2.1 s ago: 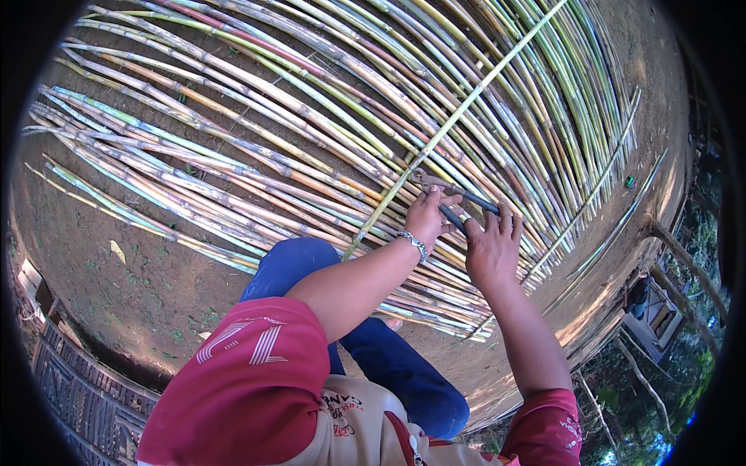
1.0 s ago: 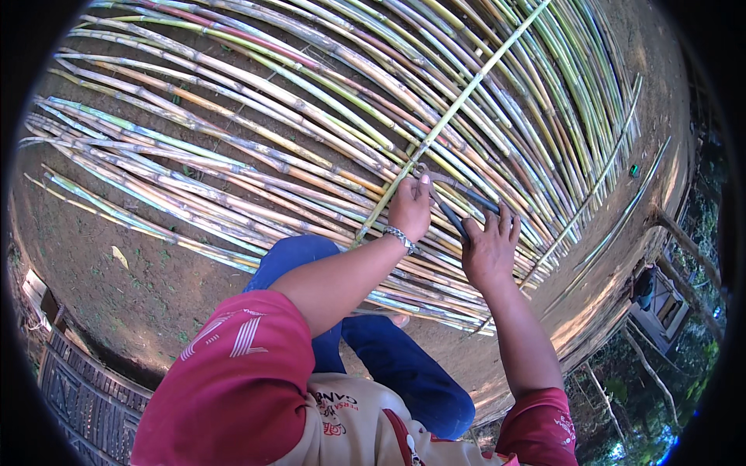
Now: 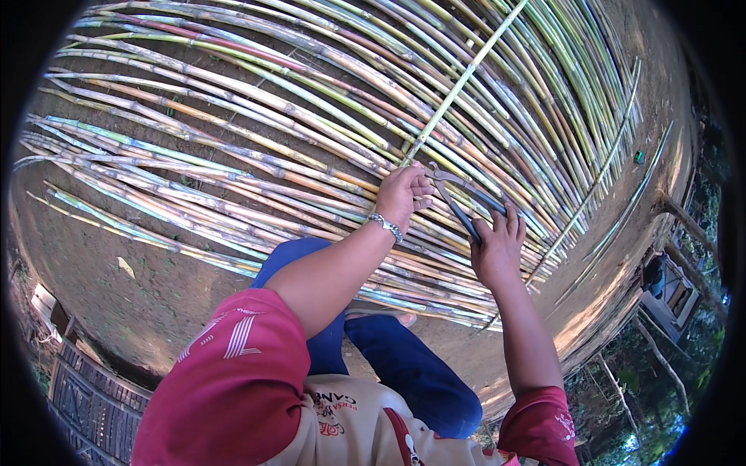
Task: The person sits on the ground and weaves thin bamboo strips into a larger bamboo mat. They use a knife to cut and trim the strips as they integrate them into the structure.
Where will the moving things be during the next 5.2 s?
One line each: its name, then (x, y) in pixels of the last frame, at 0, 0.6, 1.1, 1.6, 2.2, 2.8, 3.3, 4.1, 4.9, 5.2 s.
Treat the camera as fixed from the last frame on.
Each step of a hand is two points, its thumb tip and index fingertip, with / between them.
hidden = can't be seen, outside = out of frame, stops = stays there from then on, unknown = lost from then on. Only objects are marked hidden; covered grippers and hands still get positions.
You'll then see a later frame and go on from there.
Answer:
metal pincers with dark handles: (462, 198) (451, 186) (449, 186) (430, 207) (424, 202) (413, 195) (423, 198) stops
left hand: (410, 162)/(421, 171) (405, 180)/(416, 184) (400, 176)/(393, 173) (401, 163)/(395, 161) (407, 122)/(415, 86) (370, 94)/(380, 81) (354, 76)/(361, 73) (363, 79)/(358, 65) (395, 100)/(388, 84) (393, 100)/(381, 84)
right hand: (476, 236)/(477, 226) (480, 223)/(475, 213) (484, 215)/(477, 183) (432, 243)/(438, 247) (430, 241)/(431, 244) (422, 243)/(417, 245) (421, 236)/(428, 245) (425, 235)/(426, 243) (422, 236)/(426, 240) (419, 240)/(426, 235)

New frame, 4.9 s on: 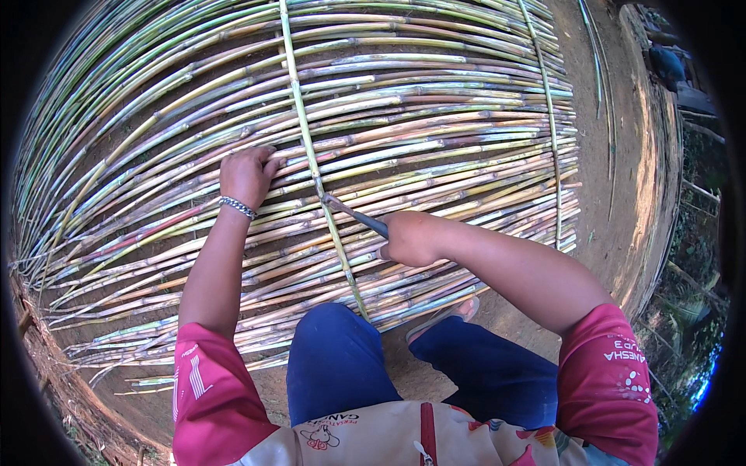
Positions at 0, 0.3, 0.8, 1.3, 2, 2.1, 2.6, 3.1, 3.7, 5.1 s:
left hand: (282, 161)/(268, 154) (281, 162)/(266, 158) (285, 183)/(278, 165) (304, 193)/(279, 159) (293, 153)/(289, 146) (300, 153)/(294, 150) (298, 152)/(288, 148) (296, 173)/(297, 150) (305, 189)/(291, 151) (281, 164)/(277, 158)

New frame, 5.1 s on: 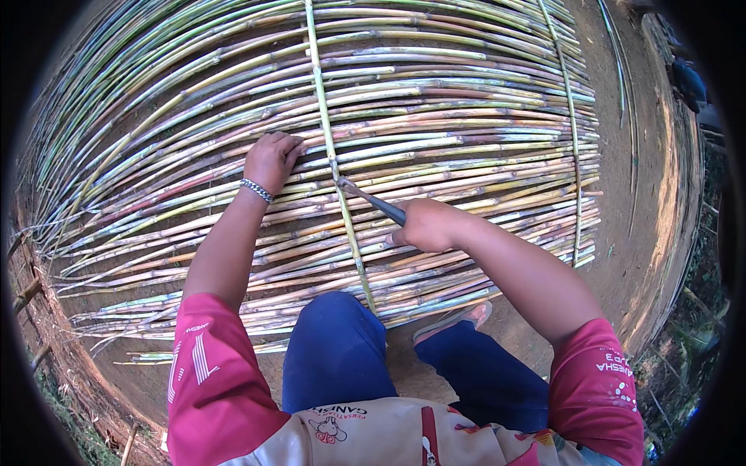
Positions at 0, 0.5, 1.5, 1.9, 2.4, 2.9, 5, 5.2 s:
left hand: (302, 148)/(298, 142) (301, 142)/(288, 142) (299, 142)/(290, 144) (292, 138)/(282, 141) (288, 136)/(275, 125) (280, 139)/(272, 112) (304, 136)/(268, 108) (315, 142)/(270, 109)
right hand: (389, 243)/(408, 229) (390, 242)/(409, 230) (391, 240)/(409, 228) (392, 241)/(406, 229) (396, 244)/(409, 225) (395, 243)/(405, 223) (397, 234)/(401, 217) (397, 241)/(398, 216)

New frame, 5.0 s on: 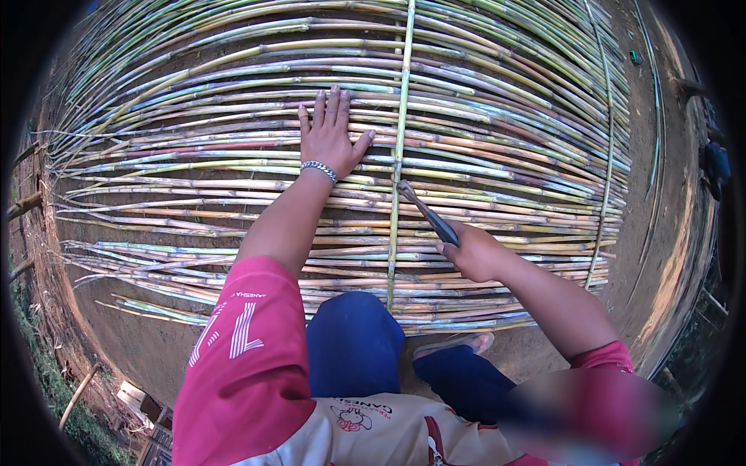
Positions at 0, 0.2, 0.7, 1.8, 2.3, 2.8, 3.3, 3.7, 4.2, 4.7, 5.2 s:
metal pincers with dark handles: (429, 214) (426, 221) stops
left hand: (370, 131)/(343, 91) (380, 139)/(345, 93) (437, 115)/(396, 76) (358, 144)/(356, 132) (354, 145)/(352, 136) (355, 146)/(355, 137) (357, 147)/(349, 142) (357, 142)/(345, 139) (358, 139)/(346, 137) (355, 137)/(337, 134) (353, 133)/(333, 137)
right hand: (439, 249)/(443, 234) (435, 255)/(439, 232) (431, 260)/(433, 236) (428, 256)/(429, 234) (427, 255)/(428, 240) (427, 253)/(431, 232) stops

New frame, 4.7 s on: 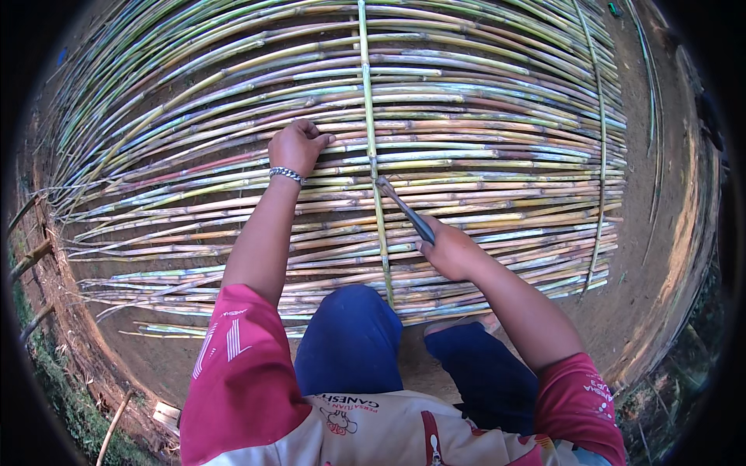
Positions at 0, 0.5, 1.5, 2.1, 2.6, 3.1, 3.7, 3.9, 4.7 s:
left hand: (331, 138)/(313, 138) (328, 135)/(310, 142) (357, 95)/(326, 71) (374, 111)/(337, 74) (370, 108)/(334, 74) (365, 101)/(337, 73) (366, 86)/(328, 73) (370, 88)/(327, 74) (370, 82)/(324, 61)

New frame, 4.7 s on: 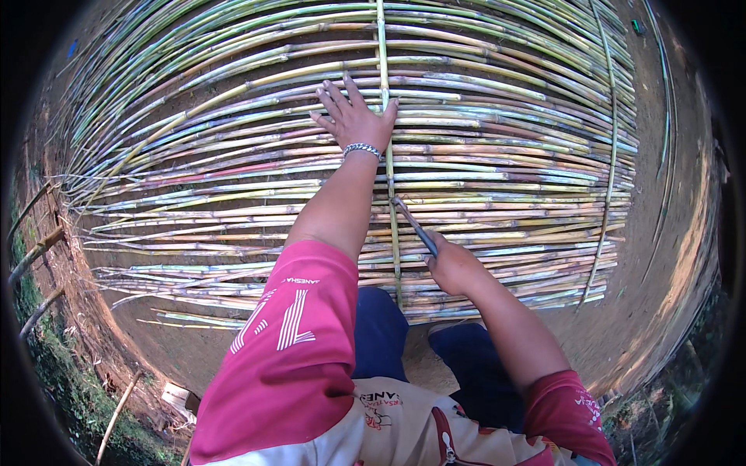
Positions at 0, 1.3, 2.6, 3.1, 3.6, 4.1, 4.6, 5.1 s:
metal pincers with dark handles: (418, 230) (410, 233) (398, 247) (384, 258) (381, 252) (395, 250) (412, 236) (416, 228)
left hand: (390, 101)/(346, 77) (395, 106)/(370, 80) stops
right hand: (432, 259)/(434, 236) (416, 247)/(399, 250) (396, 274)/(396, 271) (379, 276)/(386, 265) (360, 289)/(359, 282) (382, 289)/(396, 263) (422, 281)/(433, 245) (432, 262)/(432, 241)

